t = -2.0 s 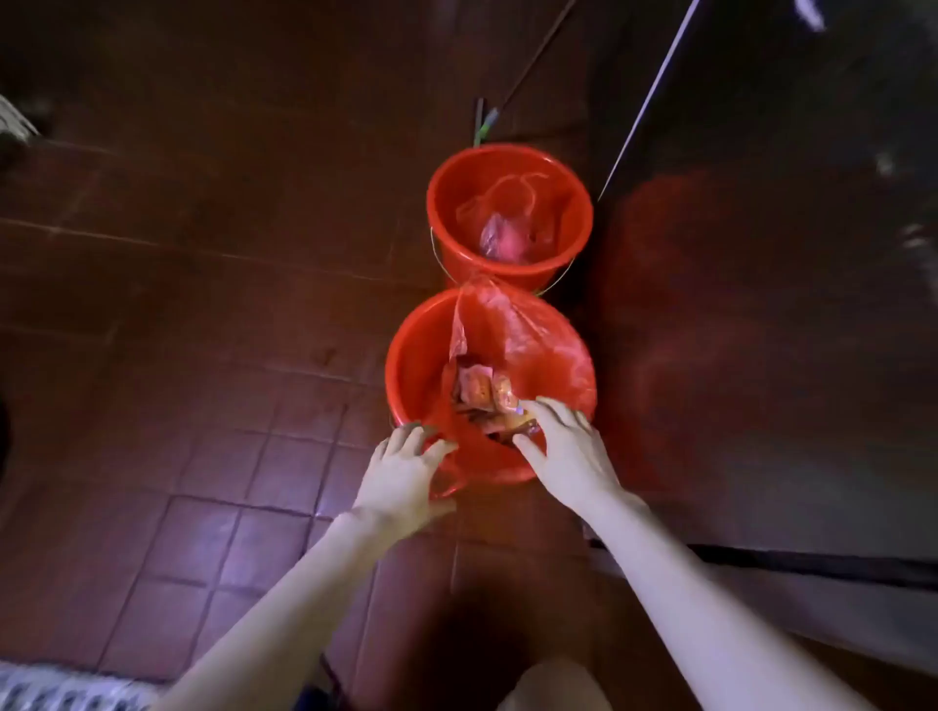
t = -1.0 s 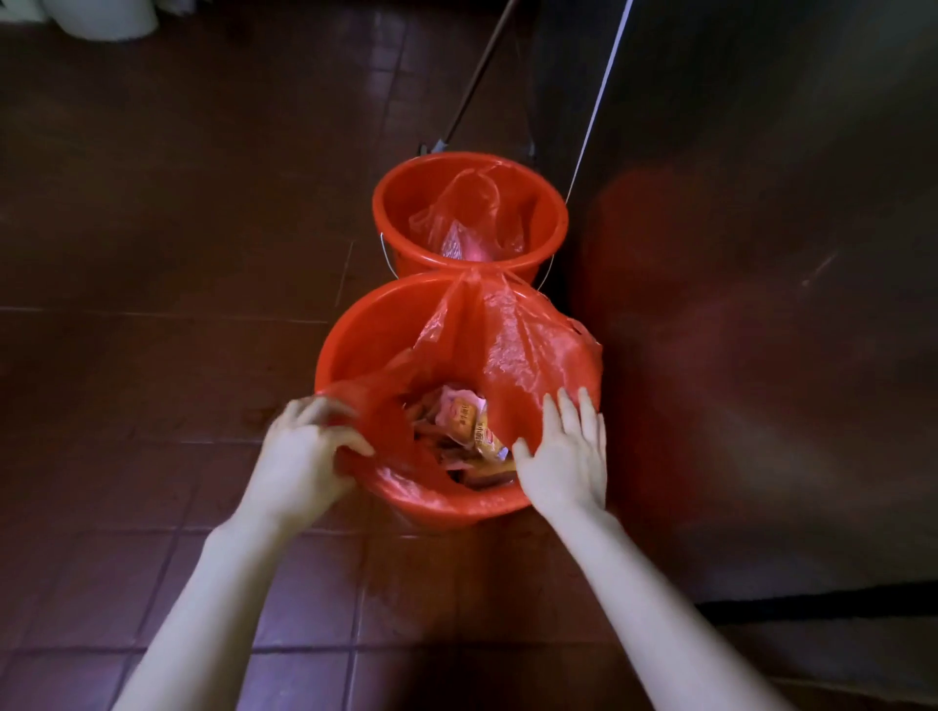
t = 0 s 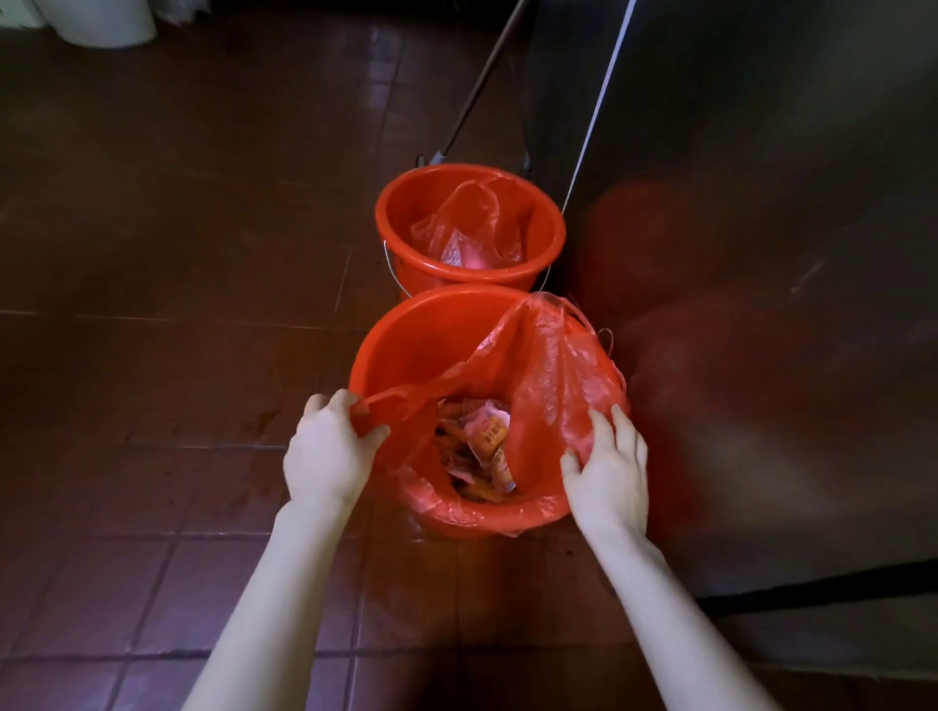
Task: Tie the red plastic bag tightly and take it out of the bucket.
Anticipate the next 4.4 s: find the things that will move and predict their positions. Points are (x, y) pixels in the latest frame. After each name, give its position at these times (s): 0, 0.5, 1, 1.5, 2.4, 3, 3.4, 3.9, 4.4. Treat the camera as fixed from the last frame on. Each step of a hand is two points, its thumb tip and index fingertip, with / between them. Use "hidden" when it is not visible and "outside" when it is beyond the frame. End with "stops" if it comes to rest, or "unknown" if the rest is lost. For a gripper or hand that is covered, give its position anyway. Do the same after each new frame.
red plastic bag with wrappers: (501, 422) (497, 434) (464, 440) (459, 456) (457, 464) (451, 472) (468, 470) (463, 477) (478, 468)
left hand: (384, 424)/(357, 409) (423, 387)/(421, 373) (440, 385)/(457, 368) (443, 392)/(451, 384) (459, 402)/(464, 382) (439, 415)/(457, 424) (434, 419)/(455, 431) (458, 457)/(423, 457) (455, 399)/(431, 425)
right hand: (569, 450)/(600, 406) (570, 416)/(581, 416) (486, 360)/(474, 341) (450, 408)/(452, 384) (470, 408)/(457, 400) (433, 432)/(430, 391) (463, 412)/(461, 420) (471, 446)/(457, 435) (461, 427)/(468, 417)

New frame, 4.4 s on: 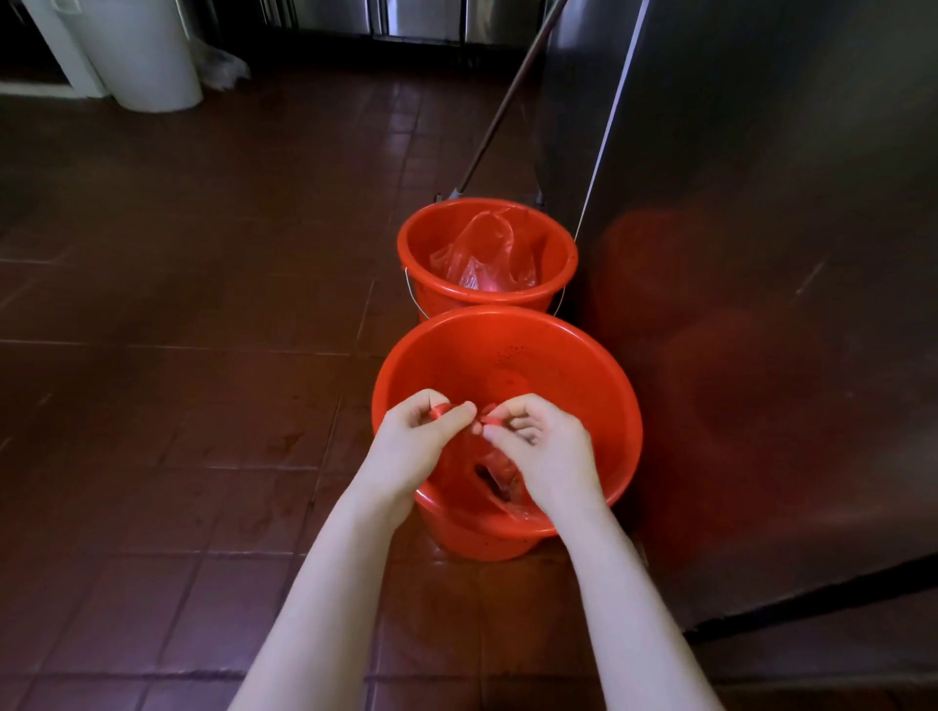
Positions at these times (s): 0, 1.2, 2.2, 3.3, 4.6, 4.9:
red plastic bucket: (506, 428) (506, 428) (506, 428) (293, 387) (283, 336) (283, 336)
red plastic bucket with wire handle: (487, 258) (487, 258) (487, 258) (487, 258) (504, 357) (503, 396)
red plastic bag with wrappers: (498, 472) (504, 462) (306, 330) stops
left hand: (475, 405)/(453, 428) (436, 430)/(447, 425) (432, 502)/(442, 467) (292, 467)/(289, 452) (394, 374)/(380, 351) (475, 485)/(477, 456)
right hand: (481, 432)/(488, 422) (529, 442)/(525, 445) (578, 497)/(563, 446) (424, 391)/(429, 355) (504, 421)/(493, 404) (517, 462)/(508, 451)

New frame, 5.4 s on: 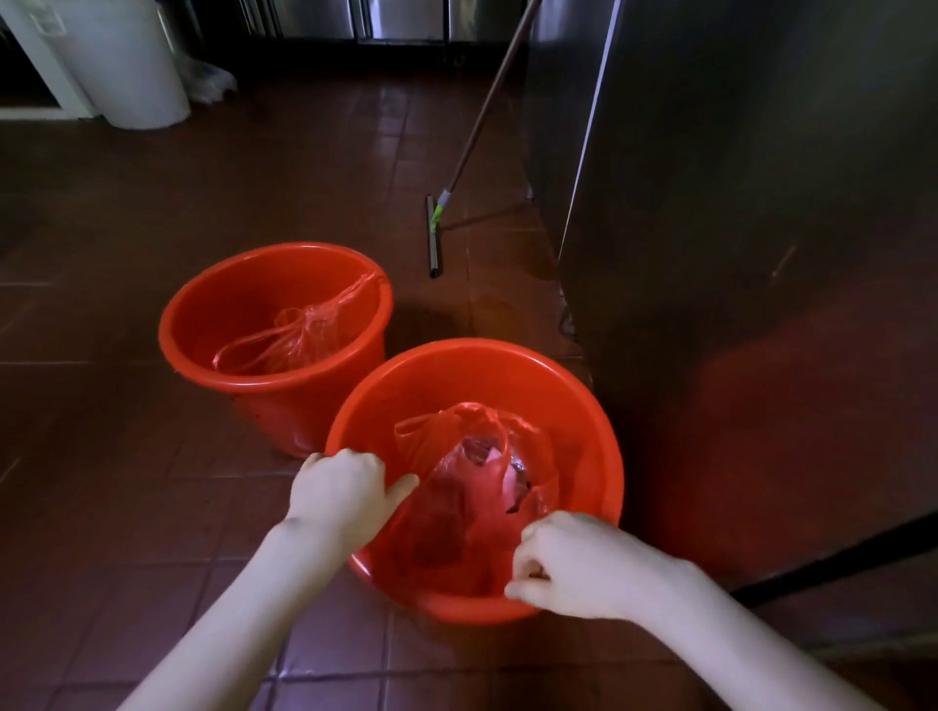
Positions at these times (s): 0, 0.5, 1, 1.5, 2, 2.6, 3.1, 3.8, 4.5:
red plastic bag with pink trash: (472, 491) (487, 505) (465, 518) (466, 530) (465, 536) (465, 546) (465, 542) (458, 542) (459, 528)
left hand: (418, 470)/(374, 488) (505, 460)/(485, 442) (437, 413)/(456, 428) (458, 455)/(451, 438) (459, 461)/(457, 462) (486, 506)/(468, 484) (468, 486)/(462, 478) (445, 480)/(451, 473) (391, 449)/(398, 440)
right hand: (502, 585)/(520, 587) (509, 423)/(502, 429) (491, 420)/(476, 424) (464, 457)/(480, 442) (464, 457)/(467, 451) (475, 459)/(473, 454) (476, 474)/(467, 492) (476, 497)/(471, 491) (500, 472)/(510, 480)

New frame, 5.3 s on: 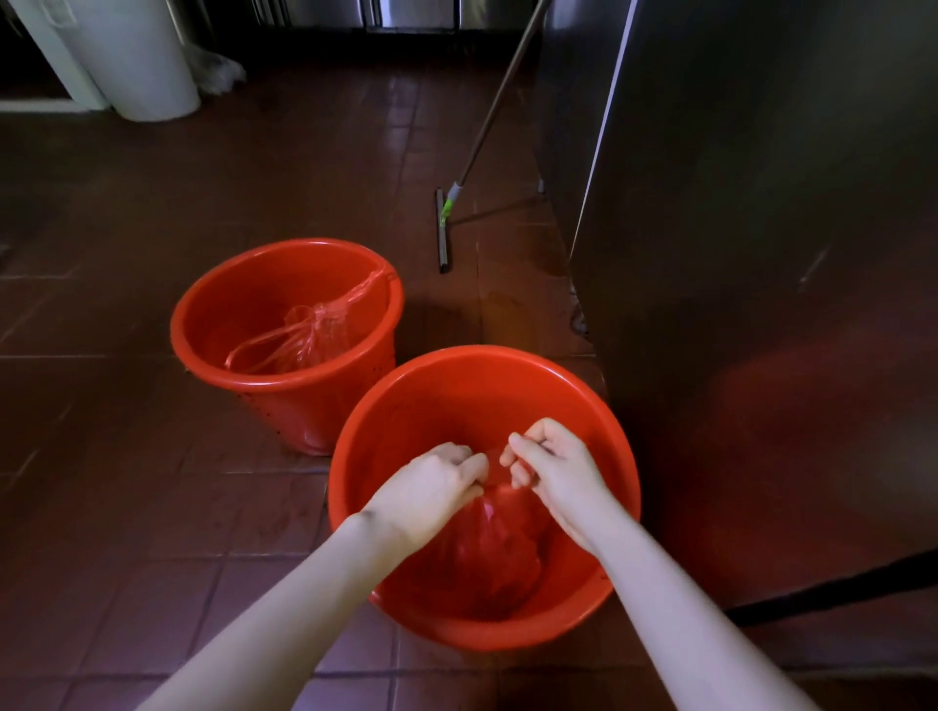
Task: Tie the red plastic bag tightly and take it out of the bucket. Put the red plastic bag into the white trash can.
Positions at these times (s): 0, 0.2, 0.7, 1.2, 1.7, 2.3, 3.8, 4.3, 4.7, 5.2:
red plastic bucket: (290, 340) (290, 340) (290, 340) (290, 340) (292, 342) (282, 411) (282, 411) (282, 411) hidden hidden
red plastic bag with wrappers: (312, 336) (312, 336) (312, 336) (312, 336) (312, 336) (285, 419) hidden hidden outside outside
red plastic bag with pink trash: (481, 542) (481, 540) (483, 537) (486, 531) (493, 524) (495, 525) hidden outside outside outside
left hand: (483, 480)/(479, 474) (467, 482)/(460, 483) (397, 503)/(393, 503) (381, 582)/(383, 537) (301, 389)/(298, 360) (299, 472)/(302, 461) unknown
right hand: (511, 439)/(516, 456) (501, 467)/(517, 481) (497, 497)/(509, 492) (494, 515)/(477, 492) (522, 478)/(494, 470) (512, 473)/(486, 455) unknown

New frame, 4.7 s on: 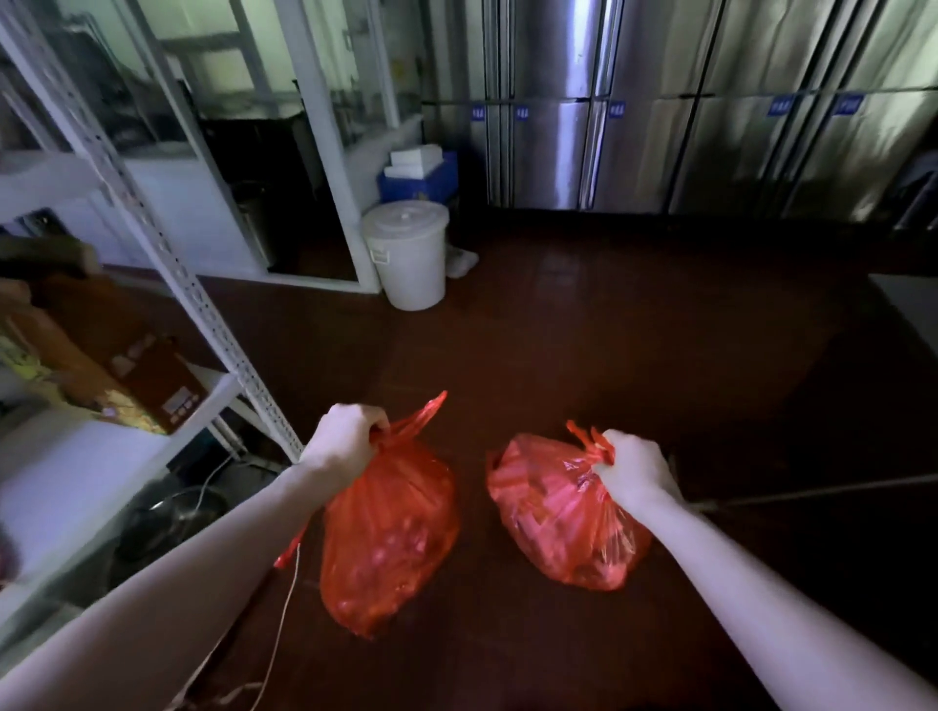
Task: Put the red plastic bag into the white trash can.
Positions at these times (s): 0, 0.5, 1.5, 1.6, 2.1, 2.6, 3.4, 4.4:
red plastic bag with wrappers: (387, 528) (412, 354) (449, 225) (450, 223) (462, 232) (470, 272) (469, 299) (469, 299)
red plastic bag with pink trash: (569, 509) (533, 353) (505, 202) (503, 200) (493, 204) (495, 253) (491, 273) (491, 273)
left hand: (364, 447)/(388, 439) (398, 288)/(412, 285) (447, 173)/(450, 174) (451, 169)/(452, 174) (459, 187)/(461, 186) (465, 232)/(468, 232) (462, 216)/(463, 215) (394, 226)/(388, 223)
right hand: (598, 460)/(599, 458) (539, 292)/(539, 297) (507, 169)/(507, 167) (504, 168)/(505, 165) (498, 180)/(498, 180) (500, 234)/(500, 235) (470, 218)/(467, 217) (403, 218)/(399, 218)

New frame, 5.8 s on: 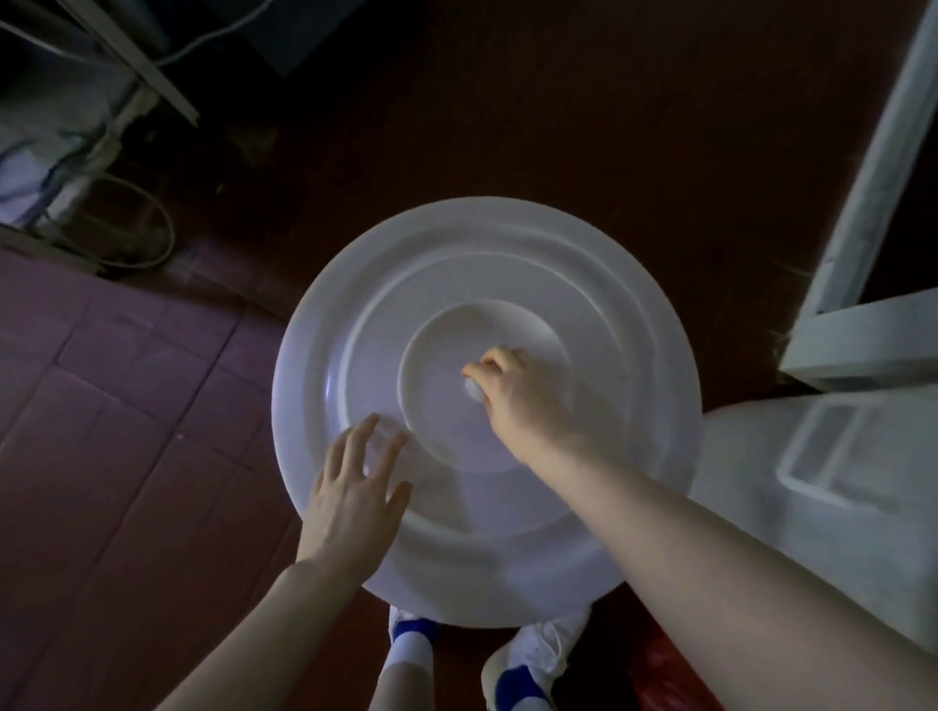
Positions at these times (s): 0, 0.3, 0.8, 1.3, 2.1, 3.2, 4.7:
red plastic bag with wrappers: (668, 677) (668, 677) (668, 677) (668, 677) (668, 677) outside outside
left hand: (408, 486)/(400, 429) (431, 437)/(430, 399) (437, 436)/(440, 410) (612, 543)/(614, 520) outside outside unknown
right hand: (486, 383)/(468, 371) (490, 384)/(472, 372) (501, 402)/(502, 390) (684, 575)/(677, 554) outside outside unknown

